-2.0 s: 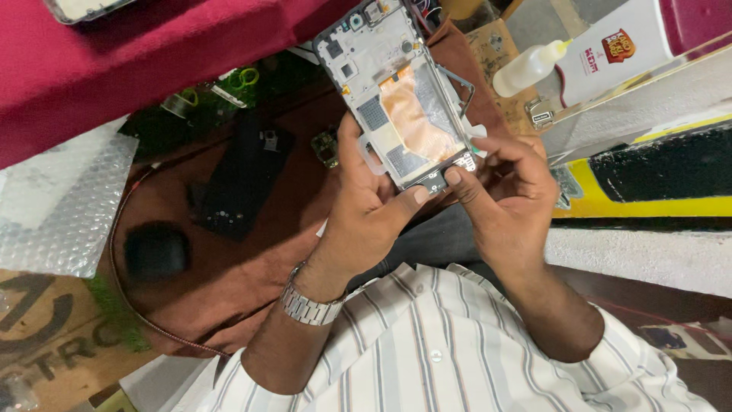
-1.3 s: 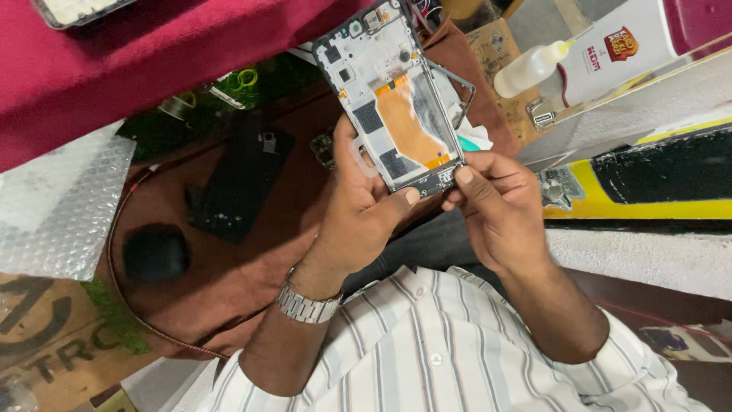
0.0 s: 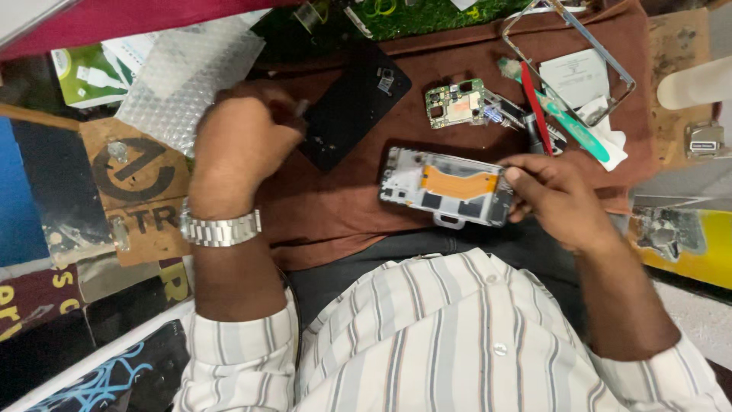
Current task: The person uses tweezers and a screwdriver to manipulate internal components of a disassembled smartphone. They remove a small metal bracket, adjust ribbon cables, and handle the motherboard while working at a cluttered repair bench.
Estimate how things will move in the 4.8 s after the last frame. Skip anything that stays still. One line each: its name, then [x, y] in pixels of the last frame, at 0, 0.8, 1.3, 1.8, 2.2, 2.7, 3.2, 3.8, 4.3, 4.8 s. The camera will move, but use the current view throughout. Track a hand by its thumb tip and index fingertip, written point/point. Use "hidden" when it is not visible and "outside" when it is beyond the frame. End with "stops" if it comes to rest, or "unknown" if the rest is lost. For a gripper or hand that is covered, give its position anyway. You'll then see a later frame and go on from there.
phone chassis with orange ribbon cable: [446, 187] [429, 178] stops
gray precision screwdriver: [533, 134] [533, 134] [532, 138] [518, 151] [540, 142] [568, 177] [554, 177] [520, 181] [504, 183] [488, 166]
small thin metal bracket strip: [301, 109] [292, 111] [286, 113] stops
left hand: [299, 123]/[290, 105] [315, 86]/[309, 85] [397, 116]/[397, 108] [424, 122]/[427, 112] [498, 160]/[494, 156] [496, 172]/[491, 164] [493, 174]/[484, 166] [469, 184]/[475, 175] [465, 187]/[474, 179] [475, 176]/[490, 154]
right hand: [510, 171]/[493, 170] [539, 147]/[545, 139] [526, 156]/[547, 141] [516, 164]/[532, 145] [528, 168]/[561, 112] [563, 179]/[607, 170] [548, 180]/[588, 172] [513, 181]/[544, 172] [504, 191]/[512, 173] [509, 202]/[503, 151]

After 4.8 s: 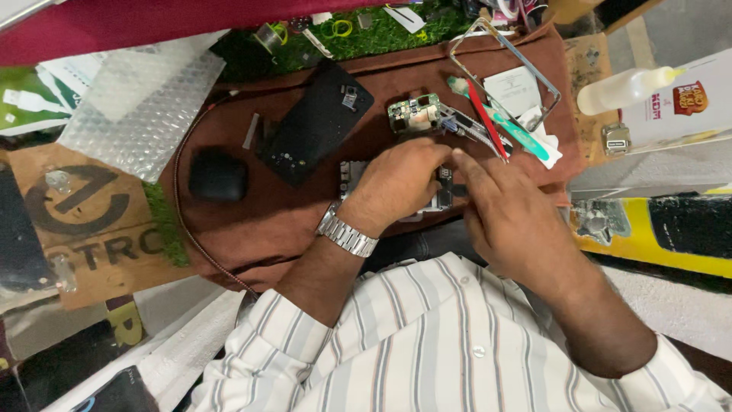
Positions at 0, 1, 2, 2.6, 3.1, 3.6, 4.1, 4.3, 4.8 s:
phone chassis with orange ribbon cable: [396, 187] [405, 188] [402, 188] [403, 188] [404, 187] [418, 166] [464, 141] [479, 151] [467, 157]
gray precision screwdriver: [448, 172] [442, 177] [439, 176] [439, 176] [493, 163] [466, 179] hidden hidden hidden
left hand: [435, 183]/[446, 162] [405, 167]/[413, 148] [407, 167]/[407, 159] [415, 171]/[411, 155] [414, 163]/[411, 158] [412, 135]/[424, 84] [429, 128]/[420, 88] [432, 117]/[438, 109] [454, 148]/[469, 127]
right hand: [470, 203]/[460, 158] [451, 197]/[445, 162] [443, 192]/[443, 161] [444, 190]/[443, 160] [490, 169]/[500, 157] [460, 187]/[463, 169] [486, 185]/[499, 146] [524, 150]/[544, 119] [485, 163]/[527, 105]

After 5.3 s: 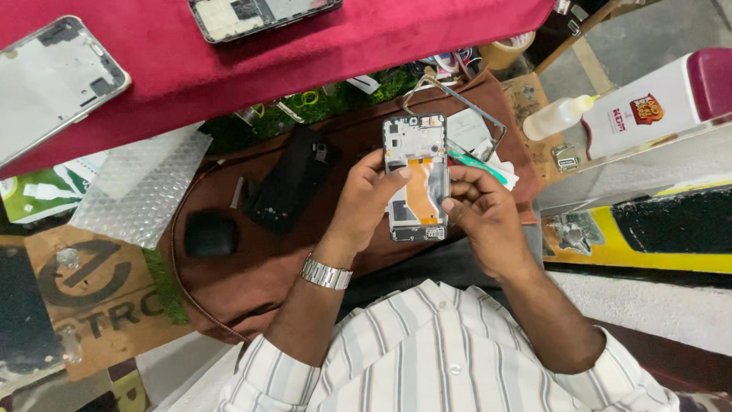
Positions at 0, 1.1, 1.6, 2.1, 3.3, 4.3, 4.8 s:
phone chassis with orange ribbon cable: [415, 177] [457, 205] [498, 207] [501, 199] [481, 247] [478, 260] [435, 205]
green phone motherboard: [380, 161] [380, 161] [380, 161] [380, 161] [380, 161] [411, 157] [537, 153]
left hand: [405, 171]/[414, 155] [463, 195]/[464, 180] [501, 206]/[499, 189] [513, 195]/[510, 179] [496, 261]/[497, 212] [490, 271]/[487, 240] [444, 206]/[443, 174]
right hand: [446, 203]/[446, 175] [451, 216]/[452, 190] [457, 160]/[480, 139] [390, 202]/[398, 175] [374, 247]/[371, 229] [447, 162]/[451, 157] [566, 171]/[576, 167]

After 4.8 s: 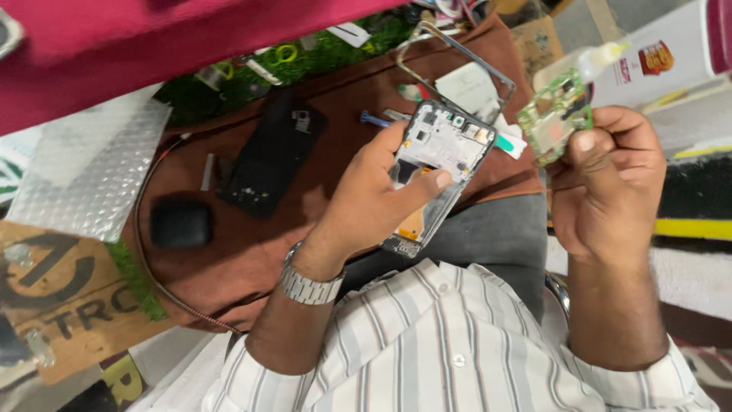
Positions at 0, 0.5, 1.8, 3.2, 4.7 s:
phone chassis with orange ribbon cable: [435, 177] [433, 195] [432, 197] [426, 196] [424, 197]
green phone motherboard: [556, 117] [484, 148] [454, 160] [449, 157] [448, 152]
left hand: [445, 179]/[444, 142] [450, 194]/[448, 155] [445, 196]/[442, 151] [440, 190]/[439, 155] [440, 184]/[442, 152]
right hand: [583, 135]/[593, 129] [515, 171]/[533, 167] [485, 170]/[493, 160] [468, 178]/[479, 151] [450, 188]/[483, 152]

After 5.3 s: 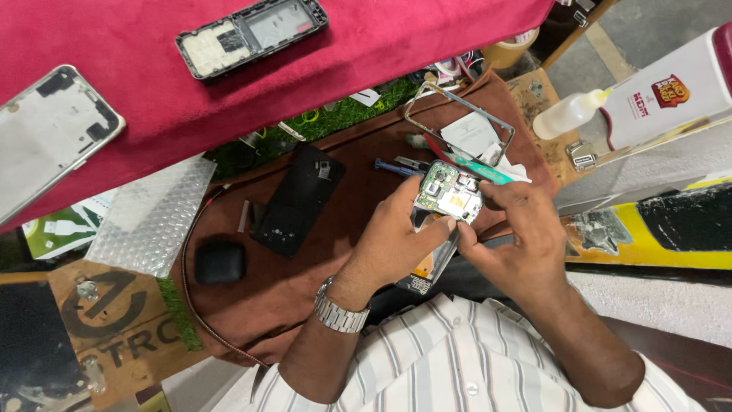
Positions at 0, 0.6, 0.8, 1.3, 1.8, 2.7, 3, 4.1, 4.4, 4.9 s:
phone chassis with orange ribbon cable: [437, 231] [434, 233] [434, 233] [436, 233] [435, 235] [422, 227] [415, 216] [444, 221] [435, 214] [442, 206]
green phone motherboard: [451, 192] [449, 191] [449, 192] [451, 192] [452, 189] [537, 152] [532, 153] [515, 106] [507, 148] [511, 133]
left hand: [451, 220]/[447, 188] [450, 220]/[449, 187] [450, 221]/[448, 189] [452, 221]/[450, 190] [454, 220]/[452, 187] [444, 198]/[443, 202] [415, 172]/[426, 180] [445, 194]/[454, 181] [447, 199]/[448, 182] [450, 190]/[445, 170]
right hand: [465, 224]/[487, 188] [463, 224]/[483, 186] [463, 223]/[487, 188] [464, 223]/[490, 184] [467, 220]/[490, 190] [549, 188]/[563, 181] [523, 197]/[555, 173] [534, 148]/[539, 122] [525, 178]/[549, 150] [535, 156]/[537, 140]

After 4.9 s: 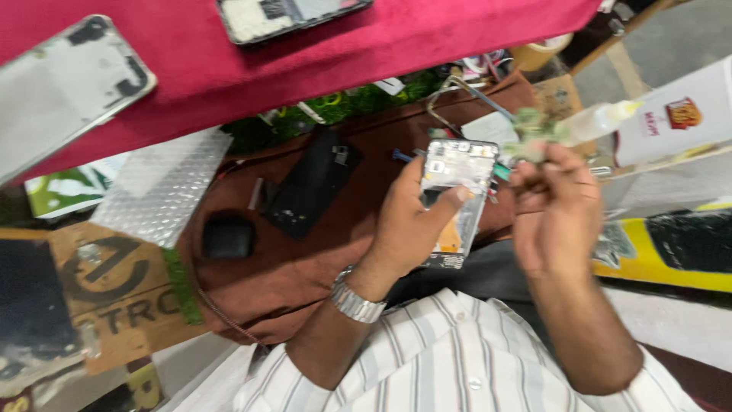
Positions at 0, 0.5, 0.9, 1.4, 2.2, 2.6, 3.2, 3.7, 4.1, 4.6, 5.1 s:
phone chassis with orange ribbon cable: [454, 204] [456, 200] [457, 205] [457, 208] [455, 214] [455, 216] [450, 215] [452, 214] stops
green phone motherboard: [530, 137] [490, 134] [492, 134] [502, 153] [462, 178] [463, 176] [460, 174] [461, 173] [463, 173] [471, 177] [471, 180]
left hand: [464, 189]/[460, 168] [467, 192]/[453, 173] [469, 191]/[466, 171] [473, 196]/[468, 172] [463, 205]/[460, 174] [462, 204]/[460, 177] [460, 202]/[456, 178] [463, 201]/[455, 176] [461, 201]/[456, 177] [433, 178]/[455, 169] [433, 174]/[450, 177]
right hand: [551, 163]/[555, 147] [496, 183]/[510, 147] [509, 180]/[515, 150] [510, 191]/[518, 165] [477, 210]/[479, 189] [476, 210]/[480, 190] [475, 208]/[490, 179] [473, 203]/[489, 176] [477, 202]/[487, 194] [479, 207]/[489, 194] [474, 212]/[492, 199]

